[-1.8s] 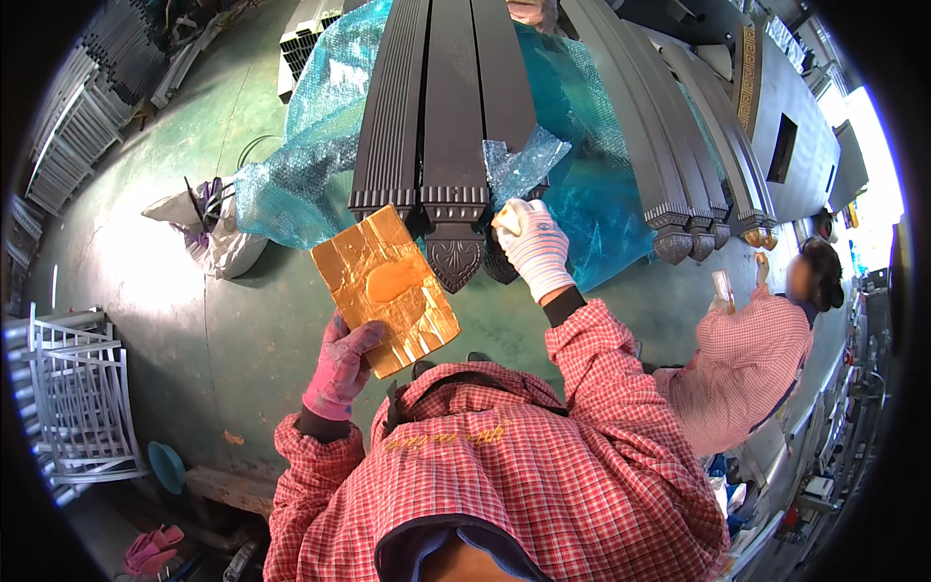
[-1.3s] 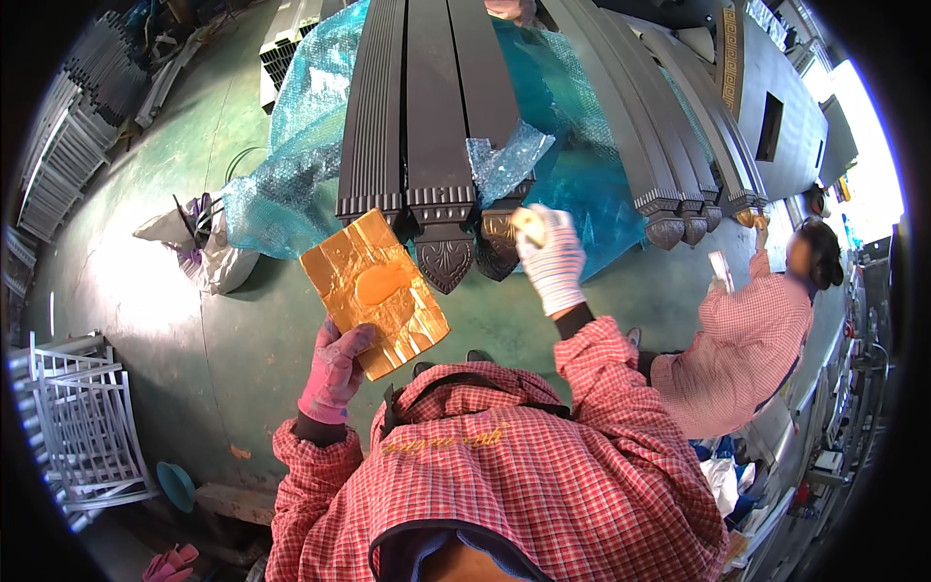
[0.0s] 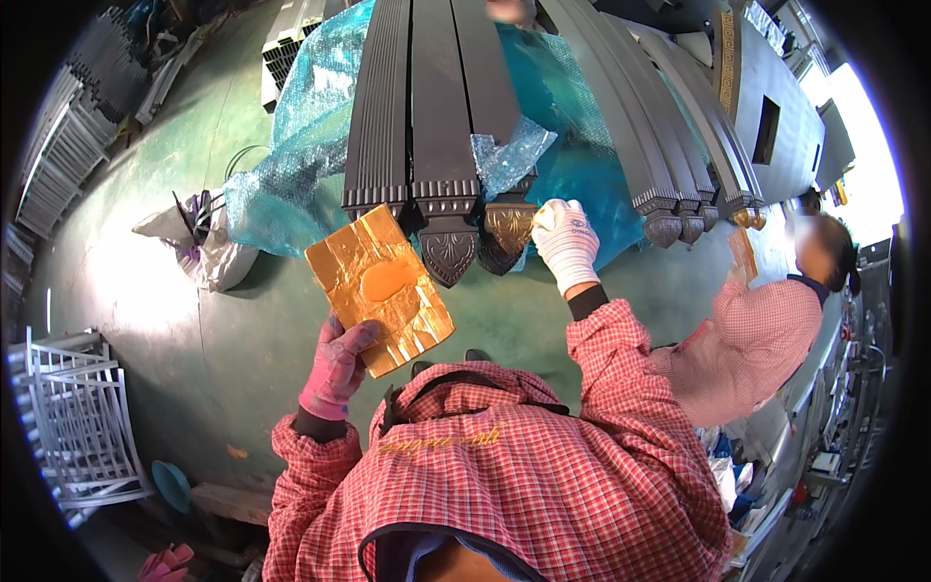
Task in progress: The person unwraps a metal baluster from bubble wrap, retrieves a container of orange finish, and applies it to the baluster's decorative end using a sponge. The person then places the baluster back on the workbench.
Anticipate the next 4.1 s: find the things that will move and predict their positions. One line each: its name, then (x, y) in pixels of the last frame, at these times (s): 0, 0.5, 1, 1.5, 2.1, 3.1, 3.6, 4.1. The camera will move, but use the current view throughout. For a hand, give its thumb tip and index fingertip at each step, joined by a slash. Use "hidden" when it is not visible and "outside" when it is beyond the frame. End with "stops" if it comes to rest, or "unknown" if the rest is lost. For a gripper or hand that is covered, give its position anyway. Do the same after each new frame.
gold foil-covered paint palette: (380, 290) (387, 288) (388, 291) (328, 291) (301, 262) (297, 251) (306, 258) (332, 267)
small wooden-handled paintbrush: (543, 220) (521, 219) (429, 275) (445, 251) (481, 242) (458, 245) (508, 252) (374, 266)
left hand: (373, 326)/(369, 291) (380, 322)/(379, 289) (377, 325)/(379, 289) (323, 327)/(318, 294) (285, 293)/(292, 264) (280, 285)/(289, 255) (290, 290)/(299, 260) (309, 291)/(328, 262)
right hand: (527, 222)/(534, 208) (521, 234)/(538, 202) (443, 286)/(433, 252) (449, 260)/(454, 235) (475, 251)/(485, 232) (471, 252)/(478, 233) (495, 255)/(507, 239) (375, 279)/(370, 244)

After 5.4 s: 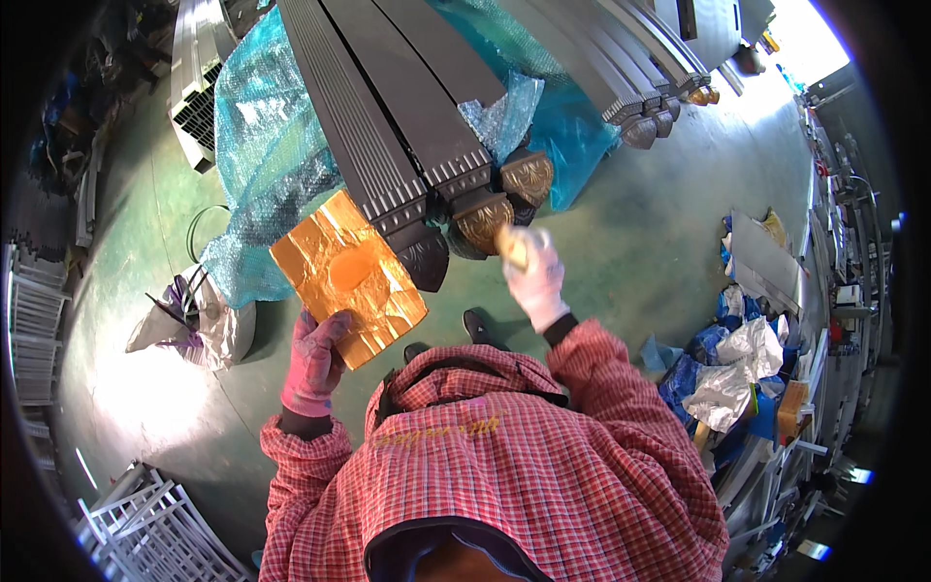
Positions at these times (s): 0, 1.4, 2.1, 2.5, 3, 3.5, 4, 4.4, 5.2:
gold foil-covered paint palette: (348, 278) (351, 282) (363, 284) (304, 282) (275, 250) (260, 238) (261, 236) (280, 234) (325, 267)
small wooden-handled paintbrush: (512, 246) (535, 199) (404, 258) (441, 260) (415, 264) (435, 250) (475, 238) (447, 272) (361, 262)
left hand: (342, 317)/(335, 283) (347, 322)/(339, 287) (355, 320)/(356, 284) (305, 319)/(297, 289) (268, 288)/(266, 258) (244, 271)/(251, 240) (245, 269)/(255, 237) (260, 267)/(272, 236) (296, 297)/(317, 262)
right hand: (507, 260)/(513, 235) (520, 209)/(527, 195) (419, 271)/(405, 234) (439, 274)/(441, 241) (425, 275)/(428, 254) (435, 259)/(442, 237) (457, 251)/(469, 229) (452, 279)/(467, 259) (367, 280)/(368, 237)

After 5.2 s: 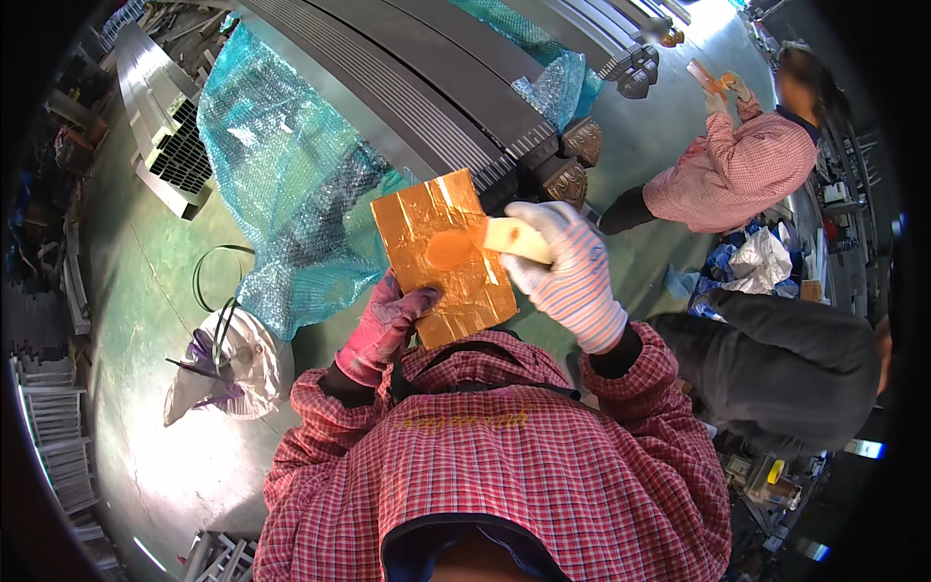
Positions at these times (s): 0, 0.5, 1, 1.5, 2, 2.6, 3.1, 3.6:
gold foil-covered paint palette: (444, 258) (390, 252) (356, 250) (360, 249) (376, 243) (394, 242) (398, 243) (415, 241)
small wooden-handled paintbrush: (509, 239) (522, 244) (534, 218) (545, 207) (566, 262) (556, 201) (535, 209) (539, 206)
left hand: (423, 297)/(426, 256) (380, 289)/(377, 256) (348, 288)/(346, 255) (351, 287)/(349, 253) (366, 279)/(363, 244) (384, 279)/(380, 240) (390, 279)/(386, 242) (403, 278)/(401, 243)
right hand: (515, 256)/(517, 213) (520, 256)/(525, 228) (538, 233)/(537, 205) (544, 223)/(545, 198) (548, 270)/(561, 250) (548, 218)/(553, 184) (539, 220)/(545, 199) (547, 218)/(550, 188)

